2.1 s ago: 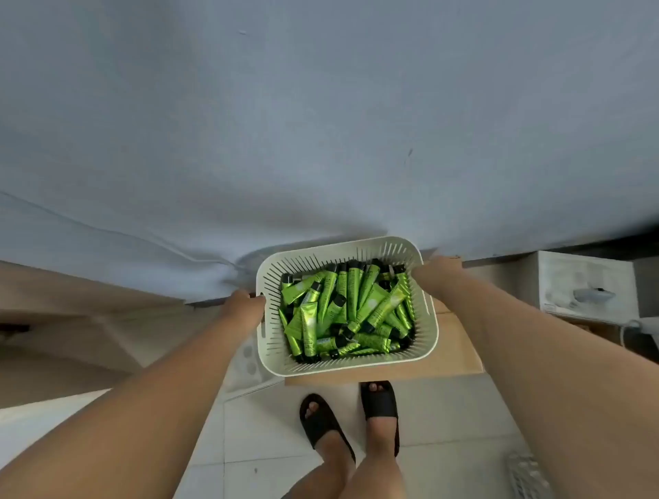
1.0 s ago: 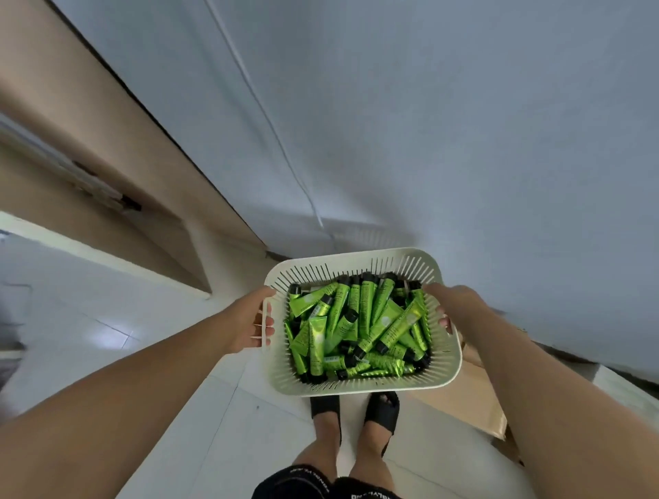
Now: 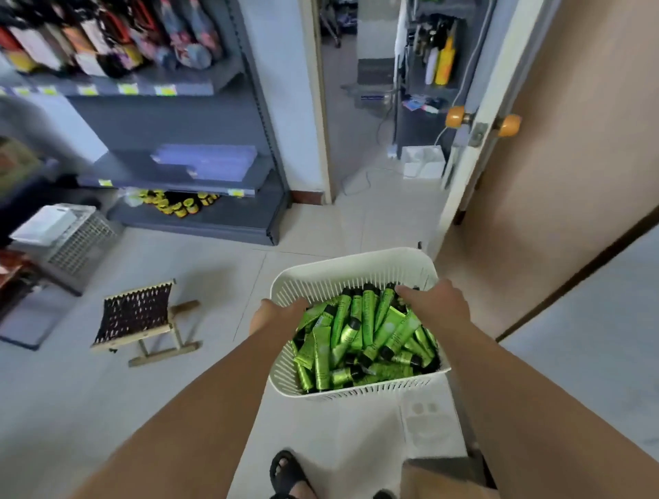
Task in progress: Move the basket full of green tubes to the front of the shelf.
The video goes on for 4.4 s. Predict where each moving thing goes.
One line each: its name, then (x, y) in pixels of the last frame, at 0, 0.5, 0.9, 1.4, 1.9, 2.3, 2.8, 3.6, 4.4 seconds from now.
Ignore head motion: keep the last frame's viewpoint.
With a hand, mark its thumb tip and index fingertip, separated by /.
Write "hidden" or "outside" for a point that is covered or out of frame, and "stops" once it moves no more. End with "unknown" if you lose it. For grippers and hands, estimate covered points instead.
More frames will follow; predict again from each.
pale slotted plastic basket: (357, 324) (189, 328) (109, 306) (9, 324) outside outside outside outside outside
left hand: (305, 302)/(283, 319) (120, 315)/(112, 338) (20, 333)/(17, 352) outside outside outside outside outside outside
right hand: (397, 288)/(425, 296) (226, 268)/(249, 278) (125, 232)/(156, 246) (7, 250)/(37, 260) outside outside outside outside (11, 157)/(35, 164)

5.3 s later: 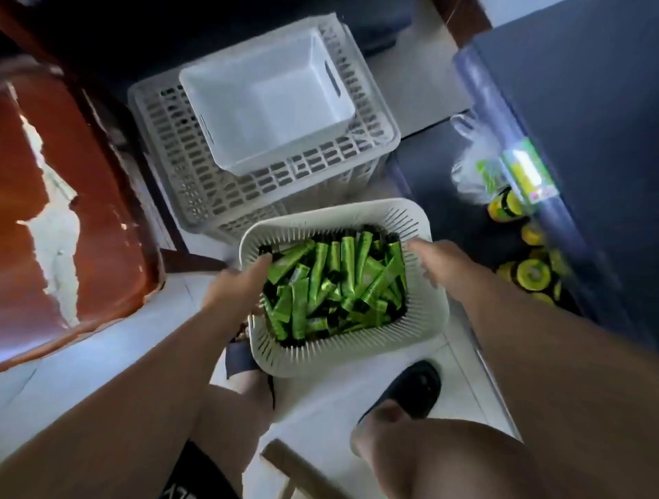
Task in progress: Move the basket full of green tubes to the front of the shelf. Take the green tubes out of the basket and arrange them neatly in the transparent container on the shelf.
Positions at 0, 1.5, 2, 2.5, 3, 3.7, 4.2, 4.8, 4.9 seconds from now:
pale slotted plastic basket: (343, 287) (342, 259) (342, 259) (342, 259) (342, 259) (342, 259) hidden hidden hidden
green tube with black cap: hidden (316, 276) (321, 278) (435, 296) outside outside outside outside outside
green tube with black cap: hidden (331, 265) (351, 263) (540, 306) outside outside outside outside outside
left hand: (273, 251)/(263, 290) (314, 265)/(308, 260) (319, 272)/(317, 261) (434, 290)/(424, 275) outside outside outside outside outside
right hand: (401, 241)/(415, 263) (345, 258)/(336, 246) (377, 256)/(369, 249) (519, 327)/(521, 319) outside outside outside outside outside

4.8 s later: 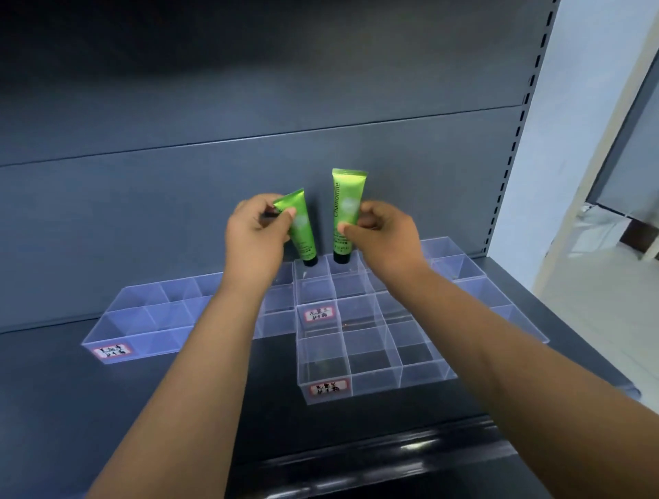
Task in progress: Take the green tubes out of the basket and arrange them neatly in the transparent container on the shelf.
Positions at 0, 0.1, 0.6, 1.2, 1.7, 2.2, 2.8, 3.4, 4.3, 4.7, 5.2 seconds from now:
green tube with black cap: (300, 227) (308, 230) (313, 247) (311, 250) (312, 249) (309, 249) (309, 248) (311, 250) (308, 267) stops
green tube with black cap: (346, 215) (344, 214) (336, 237) (344, 245) (344, 244) (343, 244) (344, 243) (344, 245) (348, 238) stops
left hand: (289, 211)/(292, 205) (300, 214)/(303, 207) (306, 234)/(313, 225) (299, 238)/(300, 226) (313, 235)/(300, 237) (309, 237)/(298, 239) (306, 242)/(297, 244) (299, 242)/(286, 242) outside unknown
right hand: (342, 226)/(347, 217) (338, 227)/(344, 217) (337, 248)/(346, 243) (344, 254)/(351, 250) (346, 252)/(353, 245) (347, 252)/(353, 247) (349, 251)/(353, 244) (352, 246)/(355, 242) unknown

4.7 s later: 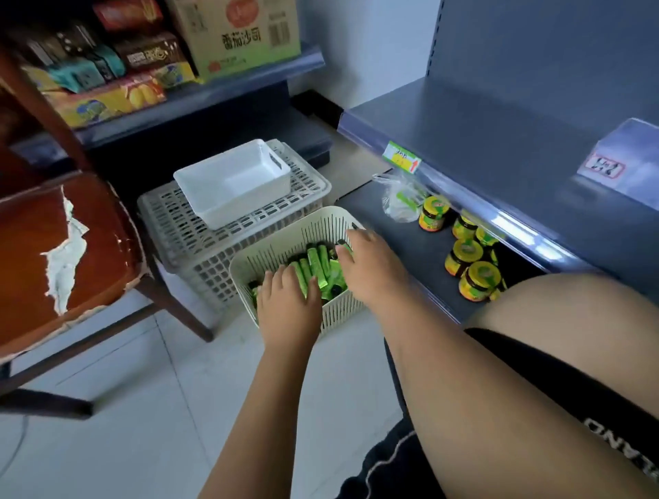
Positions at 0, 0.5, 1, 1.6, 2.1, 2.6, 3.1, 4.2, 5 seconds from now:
green tube with black cap: hidden hidden (295, 276) (293, 279) (271, 267) (260, 260) (325, 181) outside outside
green tube with black cap: hidden hidden (311, 256) (312, 264) (312, 258) (318, 248) (391, 148) hidden outside
left hand: (311, 278)/(292, 270) (301, 279)/(290, 276) (299, 294)/(292, 297) (292, 288)/(281, 288) (267, 265)/(263, 264) (255, 256)/(255, 255) (318, 167)/(310, 168) outside outside
right hand: (341, 245)/(349, 250) (323, 252)/(326, 259) (321, 274)/(320, 272) (317, 287)/(316, 287) (315, 269)/(321, 265) (314, 235)/(316, 230) (400, 125)/(405, 124) unknown

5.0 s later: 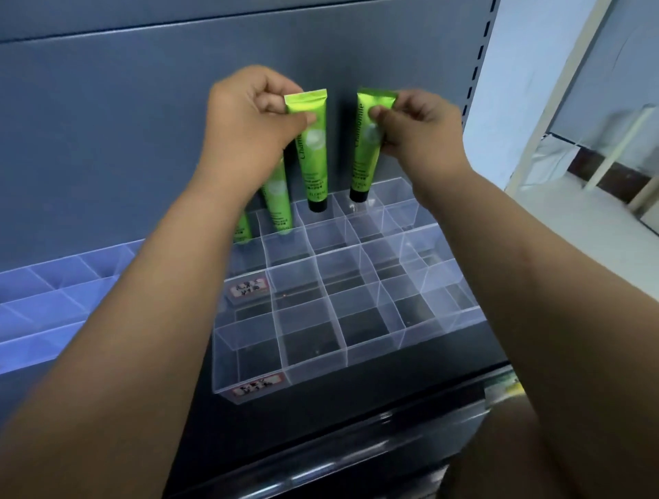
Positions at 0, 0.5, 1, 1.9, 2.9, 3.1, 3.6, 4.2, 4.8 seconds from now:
green tube with black cap: (312, 150) (313, 161) (316, 178) (321, 187) (311, 186) (310, 186) (309, 186) (309, 187) (304, 184)
green tube with black cap: (368, 145) (362, 159) (356, 172) (356, 176) (354, 177) (355, 176) (356, 176) (355, 177) (353, 164)
left hand: (313, 118)/(299, 102) (317, 135)/(302, 120) (319, 154)/(307, 143) (324, 159)/(313, 148) (298, 152)/(306, 138) (301, 151)/(304, 138) (293, 152)/(300, 134) (297, 152)/(305, 138) (248, 144)/(231, 139)
right hand: (373, 117)/(376, 121) (364, 133)/(374, 144) (356, 154)/(352, 154) (366, 155)/(356, 149) (374, 147)/(362, 141) (374, 148)/(362, 141) (375, 151)/(361, 143) (364, 154)/(368, 149) (318, 175)/(350, 150)

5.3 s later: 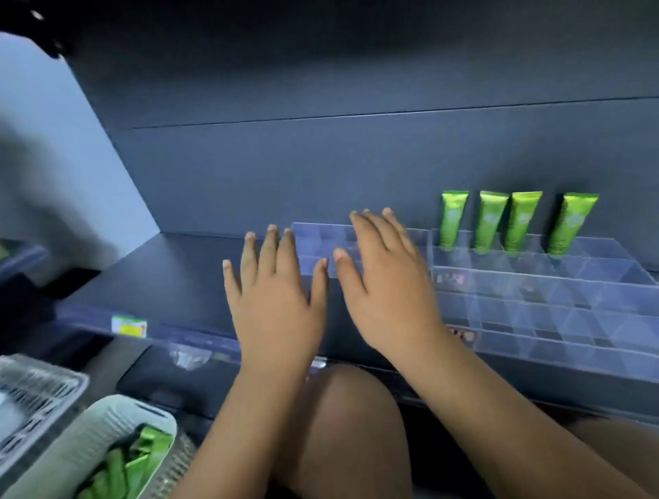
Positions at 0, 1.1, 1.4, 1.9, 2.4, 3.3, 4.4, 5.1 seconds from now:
green tube with black cap: hidden outside outside outside outside (94, 288) (622, 212) (636, 218)
green tube with black cap: hidden hidden hidden (91, 477) (70, 475) (143, 264) (654, 232) (634, 215)
left hand: (318, 263)/(284, 239) outside outside outside outside (73, 246)/(83, 262) (637, 165)/(610, 179) (647, 182)/(627, 188)
right hand: (343, 248)/(357, 215) (95, 485)/(88, 478) (119, 487)/(104, 486) (105, 491)/(97, 495) (74, 460)/(86, 455) (116, 192)/(115, 210) outside outside

